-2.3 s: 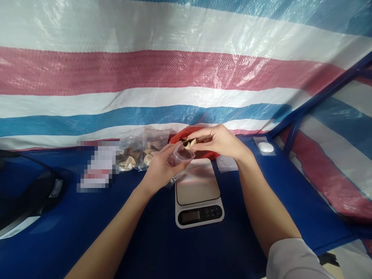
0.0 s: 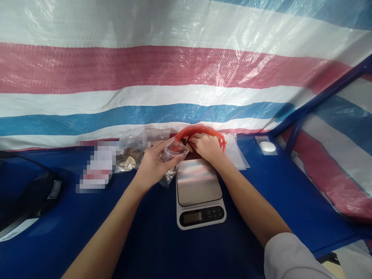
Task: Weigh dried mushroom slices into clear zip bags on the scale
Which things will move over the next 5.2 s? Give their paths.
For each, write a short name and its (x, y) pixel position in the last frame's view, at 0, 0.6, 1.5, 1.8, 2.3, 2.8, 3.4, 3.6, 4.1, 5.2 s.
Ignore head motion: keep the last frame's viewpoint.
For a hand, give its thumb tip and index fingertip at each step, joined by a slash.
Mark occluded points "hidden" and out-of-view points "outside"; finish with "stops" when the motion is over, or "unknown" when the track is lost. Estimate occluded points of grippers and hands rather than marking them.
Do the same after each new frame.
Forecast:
clear zip bag: (171, 160) (172, 159) (175, 160) (177, 162) (176, 162) (190, 165) (205, 174) (205, 175) (198, 174) (198, 174)
pinch of dried mushroom slices: (189, 145) (190, 145) (190, 141) (182, 152) hidden hidden hidden hidden hidden hidden
left hand: (186, 156)/(182, 141) (185, 156)/(182, 140) (187, 158)/(181, 140) (191, 162)/(188, 143) (190, 161)/(188, 145) (198, 167)/(191, 141) (198, 181)/(201, 164) (199, 181)/(201, 165) (171, 185)/(173, 172) (169, 187)/(168, 171)
right hand: (193, 142)/(190, 143) (194, 144)/(192, 143) (193, 140)/(190, 140) (184, 153)/(179, 153) (181, 154)/(176, 155) (197, 159)/(193, 160) (224, 168)/(219, 164) (222, 169)/(217, 166) (232, 169)/(227, 166) unknown

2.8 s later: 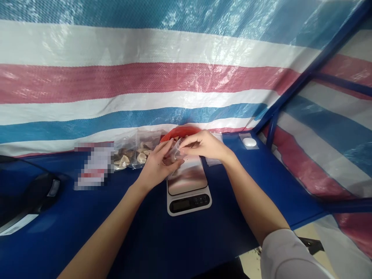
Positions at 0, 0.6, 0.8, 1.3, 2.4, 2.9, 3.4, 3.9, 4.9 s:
clear zip bag: (176, 159) (191, 167) (191, 168) (185, 168) (185, 168) (185, 168) (188, 168) (187, 171) (185, 167)
left hand: (184, 161)/(177, 139) (185, 173)/(187, 159) (185, 173)/(188, 160) (161, 178)/(163, 168) (160, 183)/(159, 169) (159, 180)/(159, 168) (176, 178)/(179, 164) (177, 174)/(179, 164) (179, 149)/(176, 151)
right hand: (181, 152)/(178, 154) (205, 160)/(203, 158) (204, 161)/(202, 160) (215, 163)/(213, 160) unknown

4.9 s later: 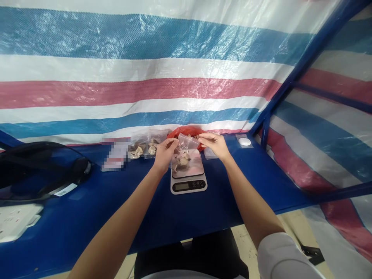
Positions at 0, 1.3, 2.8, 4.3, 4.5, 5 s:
clear zip bag: (185, 155) (188, 161) (188, 167) stops
left hand: (181, 139)/(179, 142) (178, 146)/(177, 148) (183, 151)/(182, 155) (184, 152)/(182, 153) (181, 151)/(180, 155) (180, 150)/(179, 153)
right hand: (198, 139)/(197, 136) (195, 144)/(195, 146) (189, 148)/(190, 150) (190, 150)/(189, 155) (190, 149)/(190, 153) (189, 149)/(189, 152)

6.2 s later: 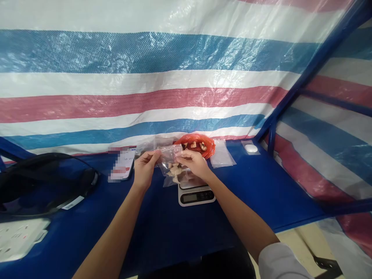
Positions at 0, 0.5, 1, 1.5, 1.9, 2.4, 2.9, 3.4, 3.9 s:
clear zip bag: (172, 165) (147, 150) (148, 152) (151, 150) (144, 151) stops
left hand: (161, 151)/(161, 154) (138, 146)/(137, 140) (148, 152)/(150, 147) (151, 151)/(153, 145) (160, 161)/(162, 152) (173, 177)/(174, 168) stops
right hand: (176, 159)/(175, 157) (151, 144)/(148, 142) (157, 144)/(153, 140) (159, 159)/(157, 156) (186, 161)/(181, 157) (218, 164)/(215, 158) (218, 165)/(215, 160) (216, 160)/(214, 155) (217, 159)/(215, 157)

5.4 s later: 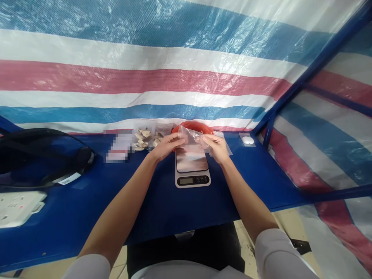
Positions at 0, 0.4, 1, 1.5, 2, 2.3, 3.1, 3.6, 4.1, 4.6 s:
clear zip bag: (191, 146) (187, 146) (177, 154) (177, 154) (176, 151) (177, 150) (186, 145) (184, 141) stops
left hand: (186, 140)/(188, 139) (179, 141)/(180, 140) (176, 136)/(174, 134) (179, 134)/(176, 145) (180, 137)/(177, 145) (179, 139)/(175, 147) (194, 153)/(185, 125) (191, 147)/(185, 130) (193, 151)/(186, 129) (190, 145)/(186, 132)
right hand: (202, 137)/(197, 138) (194, 130)/(189, 130) (184, 138)/(182, 139) (181, 140)/(179, 141) (181, 140)/(180, 142) (184, 142)/(186, 146) (188, 139)/(188, 142) (192, 133)/(191, 138) (186, 141)/(185, 145) (187, 138)/(184, 138)

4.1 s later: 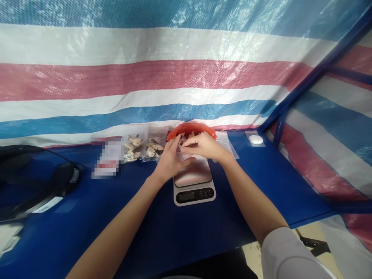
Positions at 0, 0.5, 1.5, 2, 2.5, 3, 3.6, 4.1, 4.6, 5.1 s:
clear zip bag: (183, 152) (180, 151) (174, 145) (172, 149) (172, 149) (172, 150) (176, 152) stops
pinch of dried mushroom slices: hidden hidden (201, 136) (197, 138) (195, 140) (196, 141) (187, 141) hidden hidden hidden
left hand: (193, 159)/(184, 134) (190, 153)/(184, 137) (185, 141)/(178, 129) (183, 144)/(176, 132) (183, 144)/(177, 132) (184, 144)/(178, 133) (190, 148)/(186, 135) (191, 150)/(186, 135) (188, 147)/(180, 133) (188, 147)/(180, 133)
right hand: (184, 150)/(184, 154) (185, 148)/(182, 146) (199, 138)/(198, 136) (195, 140)/(194, 142) (197, 139)/(196, 141) (197, 139)/(195, 141) (186, 138)/(183, 137) (181, 145)/(175, 146) (198, 139)/(193, 140) (199, 141)/(195, 143)

